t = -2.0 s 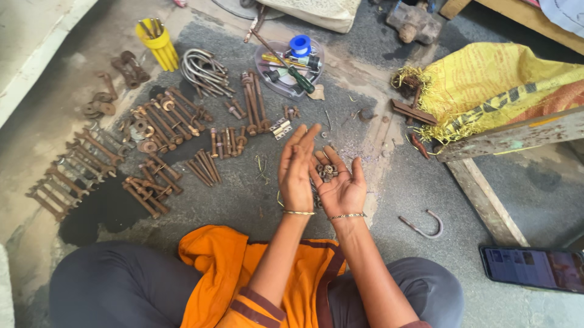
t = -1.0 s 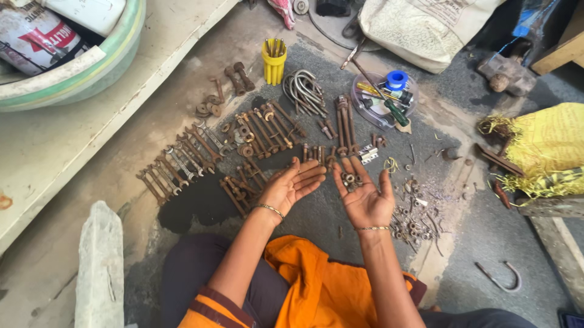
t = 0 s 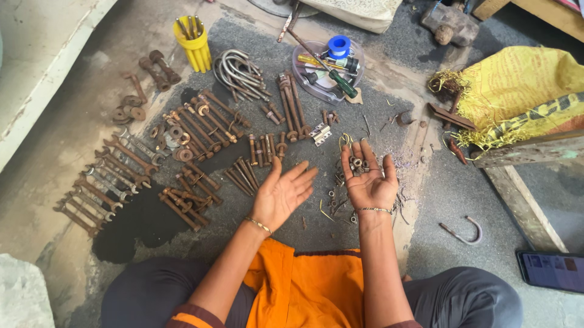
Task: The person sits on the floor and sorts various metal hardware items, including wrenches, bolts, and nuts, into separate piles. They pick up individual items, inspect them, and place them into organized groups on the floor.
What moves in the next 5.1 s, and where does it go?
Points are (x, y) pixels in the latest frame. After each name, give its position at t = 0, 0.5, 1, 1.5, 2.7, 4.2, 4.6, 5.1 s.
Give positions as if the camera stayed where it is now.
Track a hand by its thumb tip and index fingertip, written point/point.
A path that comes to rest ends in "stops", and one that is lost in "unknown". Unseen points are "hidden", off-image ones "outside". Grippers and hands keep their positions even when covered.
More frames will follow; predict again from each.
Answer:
handful of metal nuts: (359, 166) (348, 161) (301, 162) (352, 150) hidden (270, 60) stops
left hand: (273, 158)/(308, 163) (249, 151)/(287, 137) (201, 131)/(232, 115) (216, 127)/(244, 113) (192, 99)/(219, 87) (250, 121)/(263, 109) (317, 183)/(316, 166) (360, 206)/(364, 193)
right hand: (390, 157)/(363, 144) (375, 154)/(350, 142) (313, 150)/(298, 146) (361, 136)/(349, 131) (279, 65)/(270, 61) (329, 105)/(323, 94) (382, 180)/(379, 173) (383, 188)/(375, 183)

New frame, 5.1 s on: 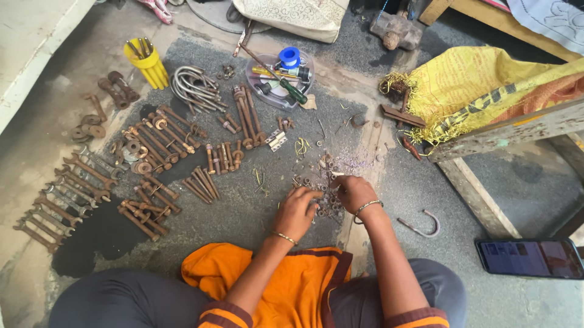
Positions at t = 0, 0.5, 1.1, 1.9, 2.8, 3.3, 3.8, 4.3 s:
handful of metal nuts: hidden hidden hidden hidden hidden (331, 181) (353, 207) (335, 200)
left hand: (315, 206)/(319, 195) (322, 204)/(318, 199) (288, 175)/(293, 170) (301, 182)/(306, 166) (309, 173)/(305, 155) (297, 208)/(302, 187) (294, 203)/(299, 198) (303, 198)/(303, 191)
right hand: (341, 189)/(334, 185) (329, 188)/(327, 181) (337, 155)/(328, 155) (310, 190)/(313, 178) (315, 164)/(304, 168) (329, 164)/(321, 170) (354, 190)/(345, 191) (341, 182)/(328, 185)

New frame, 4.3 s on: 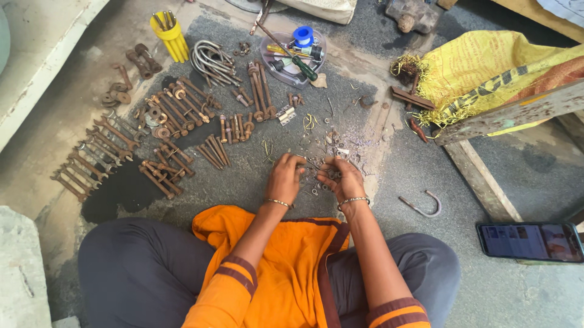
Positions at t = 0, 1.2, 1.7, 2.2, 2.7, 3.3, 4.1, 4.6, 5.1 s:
handful of metal nuts: (333, 174) (330, 162) (328, 158) (329, 155) (313, 149) (248, 99) hidden hidden hidden
left hand: (301, 169)/(302, 163) (305, 153)/(306, 139) (317, 140)/(321, 129) (297, 136)/(299, 127) (252, 144)/(253, 134) (212, 110)/(208, 92) (191, 91)/(186, 73) (192, 91)/(188, 75) (194, 92)/(190, 75)
right hand: (339, 157)/(327, 160) (353, 141)/(326, 141) (359, 138)/(330, 136) (355, 132)/(322, 136) (331, 136)/(312, 136) (258, 88)/(239, 85) (243, 48)/(232, 45) (240, 60)/(232, 35) (250, 42)/(241, 29)

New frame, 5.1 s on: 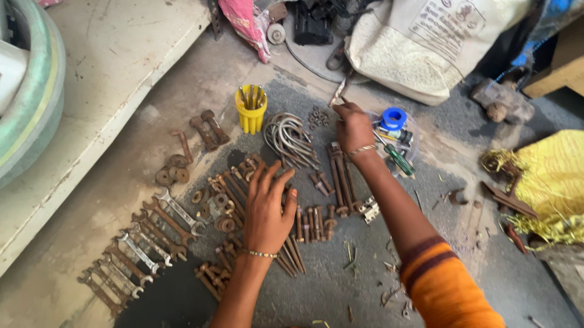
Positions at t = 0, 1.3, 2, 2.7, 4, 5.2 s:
left hand: (293, 191)/(291, 171) (417, 275)/(419, 255) (424, 247)/(428, 236) (435, 243)/(426, 234) (460, 251)/(460, 237) (460, 248)/(461, 242)
right hand: (341, 122)/(334, 107) (441, 265)/(435, 256) (440, 255)/(446, 248) (468, 236)/(445, 232) (455, 243)/(445, 241) (455, 244)/(447, 237)

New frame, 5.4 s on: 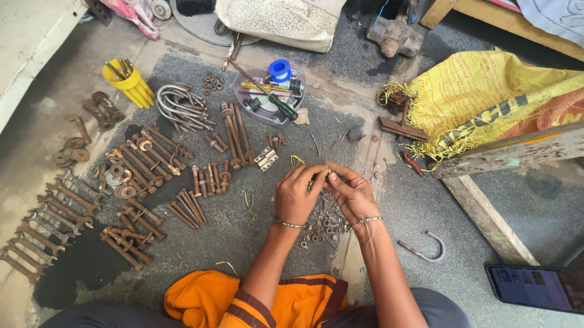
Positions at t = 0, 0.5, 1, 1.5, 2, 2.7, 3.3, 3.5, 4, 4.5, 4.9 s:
few steel hex nuts: (328, 173) (332, 170) (347, 183) (350, 185) (333, 171) (326, 168) hidden hidden hidden (328, 166) (336, 172)
left hand: (322, 173)/(322, 166) (317, 169)/(315, 170) (309, 163)/(308, 159) (324, 166)/(323, 160) (335, 175)/(330, 170) (320, 172)/(325, 171) (318, 165)/(334, 163) (322, 170)/(340, 175) (323, 174)/(339, 181) (327, 175)/(327, 177) (323, 170)/(325, 173)
right hand: (333, 176)/(329, 166) (338, 172)/(331, 164) (357, 184)/(341, 179) (361, 189)/(347, 179) (332, 177)/(334, 164) (329, 177)/(331, 165) (357, 157)/(350, 162) (371, 157)/(358, 161) (362, 165)/(356, 159) (329, 182)/(334, 163) (334, 179)/(336, 163)

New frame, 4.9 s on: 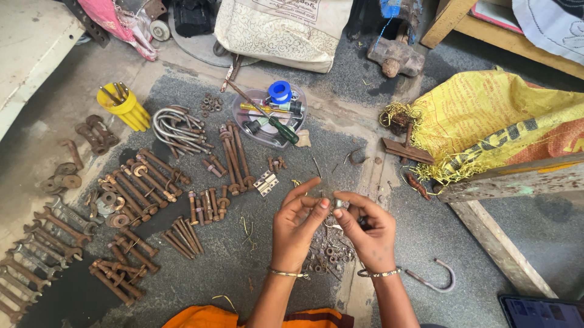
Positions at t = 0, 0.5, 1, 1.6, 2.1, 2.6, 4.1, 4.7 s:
few steel hex nuts: (339, 204) (350, 201) (343, 209) hidden hidden (321, 218) (206, 186) hidden
left hand: (325, 205)/(326, 207) (322, 205)/(315, 190) (307, 209)/(306, 198) (297, 212)/(296, 200) (293, 213)/(294, 202) (283, 218)/(284, 210) (164, 189)/(159, 173) (153, 178)/(140, 157)
right hand: (336, 213)/(338, 195) (358, 197)/(345, 183) (358, 190)/(340, 186) (341, 201)/(339, 198) (325, 255)/(339, 242) (314, 229)/(322, 224) (216, 175)/(202, 169) (222, 106)/(219, 101)

